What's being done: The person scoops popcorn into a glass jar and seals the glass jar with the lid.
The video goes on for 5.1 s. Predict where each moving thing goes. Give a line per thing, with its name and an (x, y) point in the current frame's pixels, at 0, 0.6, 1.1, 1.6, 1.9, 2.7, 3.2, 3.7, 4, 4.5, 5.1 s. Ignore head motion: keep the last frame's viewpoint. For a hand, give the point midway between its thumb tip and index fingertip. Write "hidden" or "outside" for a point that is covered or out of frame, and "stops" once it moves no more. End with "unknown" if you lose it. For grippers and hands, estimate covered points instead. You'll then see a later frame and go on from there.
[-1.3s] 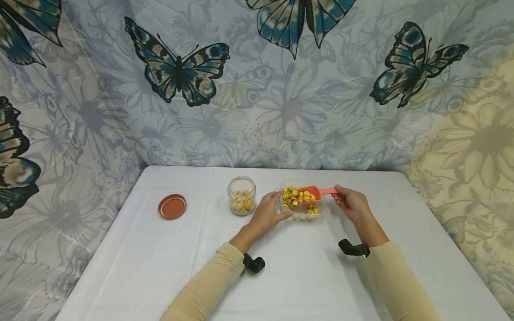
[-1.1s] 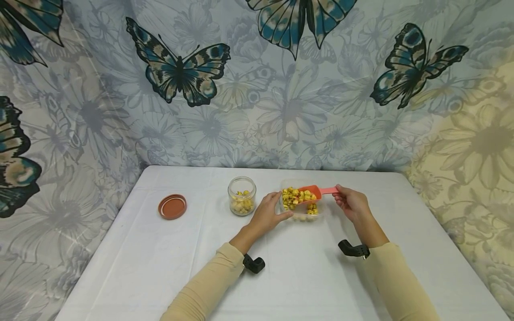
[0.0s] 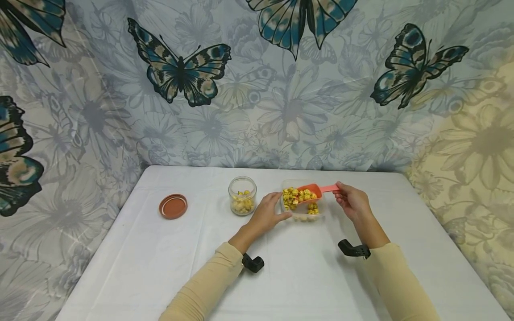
pink plastic scoop: (316, 191) (315, 188) (312, 185) (311, 182) (309, 180) (301, 173) (293, 170) (283, 169) (278, 172) (274, 174) (271, 175)
left hand: (294, 203) (293, 201) (291, 196) (290, 191) (290, 189) (279, 181) (266, 180) (258, 181) unknown
right hand: (344, 183) (344, 180) (342, 177) (340, 173) (338, 171) (331, 164) (324, 162) (313, 162) (308, 163) (304, 166) (301, 165)

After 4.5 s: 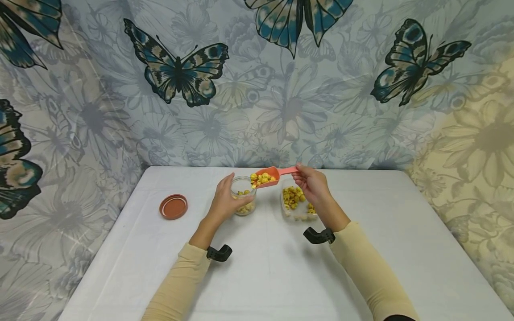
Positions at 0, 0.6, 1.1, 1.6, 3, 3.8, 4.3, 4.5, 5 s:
pink plastic scoop: (273, 174) (271, 174) (263, 171) (262, 171) (264, 172) (274, 170) (284, 170) (290, 171) (297, 173)
left hand: (250, 185) (247, 189) (247, 189) (247, 190) (246, 189) (248, 185) (255, 182) (260, 183) (273, 184)
right hand: (304, 165) (301, 164) (290, 154) (287, 152) (293, 154) (305, 153) (316, 152) (322, 154) (329, 155)

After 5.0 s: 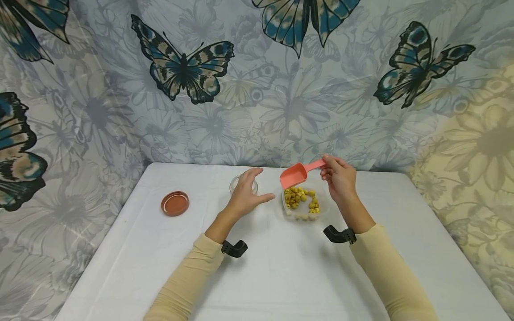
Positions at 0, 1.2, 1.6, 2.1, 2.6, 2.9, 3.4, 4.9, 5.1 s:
pink plastic scoop: (299, 172) (316, 179) (317, 184) (320, 187) (319, 186) (315, 192) (315, 197) (307, 196) (309, 195)
left hand: (275, 183) (294, 195) (295, 199) stops
right hand: (331, 155) (346, 162) (344, 165) (341, 166) (328, 172) (324, 176) (336, 180) (334, 187) (336, 187)

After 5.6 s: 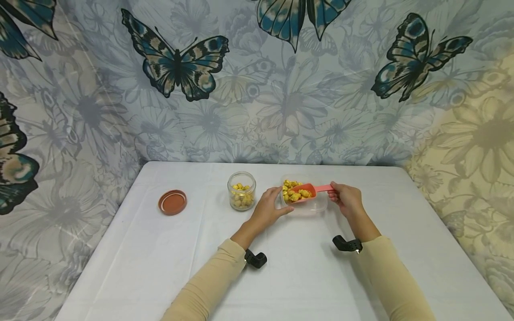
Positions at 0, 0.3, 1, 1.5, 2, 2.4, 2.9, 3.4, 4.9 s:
pink plastic scoop: (310, 190) (311, 190) (312, 190) (312, 190) (311, 189) (312, 189) (312, 187) (312, 185) (306, 171)
right hand: (338, 184) (338, 184) (339, 185) (339, 184) (340, 183) (340, 182) (340, 180) (340, 178) (336, 162)

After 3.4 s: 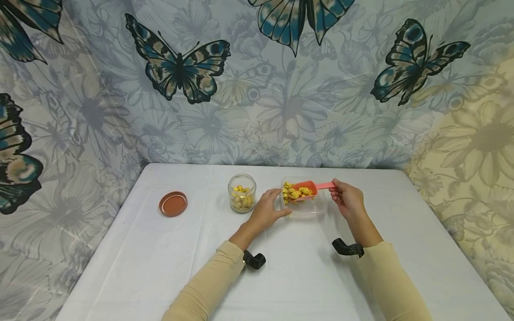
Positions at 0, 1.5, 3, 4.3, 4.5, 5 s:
pink plastic scoop: (312, 187) (306, 173) (286, 167) (275, 167) (273, 169) (270, 171)
left hand: (293, 200) (287, 184) (259, 180) (248, 181) (248, 182) unknown
right hand: (340, 180) (335, 165) (316, 159) (307, 159) (304, 161) (301, 163)

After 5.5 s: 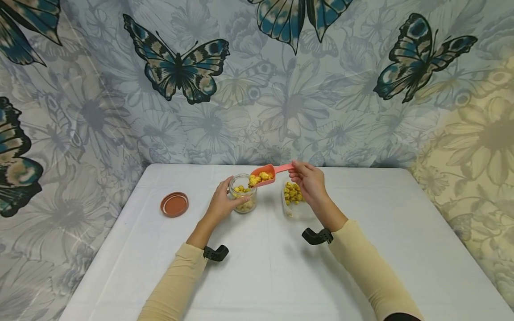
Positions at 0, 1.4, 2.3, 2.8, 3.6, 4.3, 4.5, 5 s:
pink plastic scoop: (269, 171) (265, 168) (267, 169) (268, 169) (271, 167) (280, 167) (283, 167) (292, 166)
left hand: (247, 186) (247, 187) (247, 187) (248, 187) (247, 185) (252, 179) (254, 178) (261, 176)
right hand: (300, 160) (293, 151) (296, 153) (298, 154) (303, 152) (312, 152) (317, 153) (328, 154)

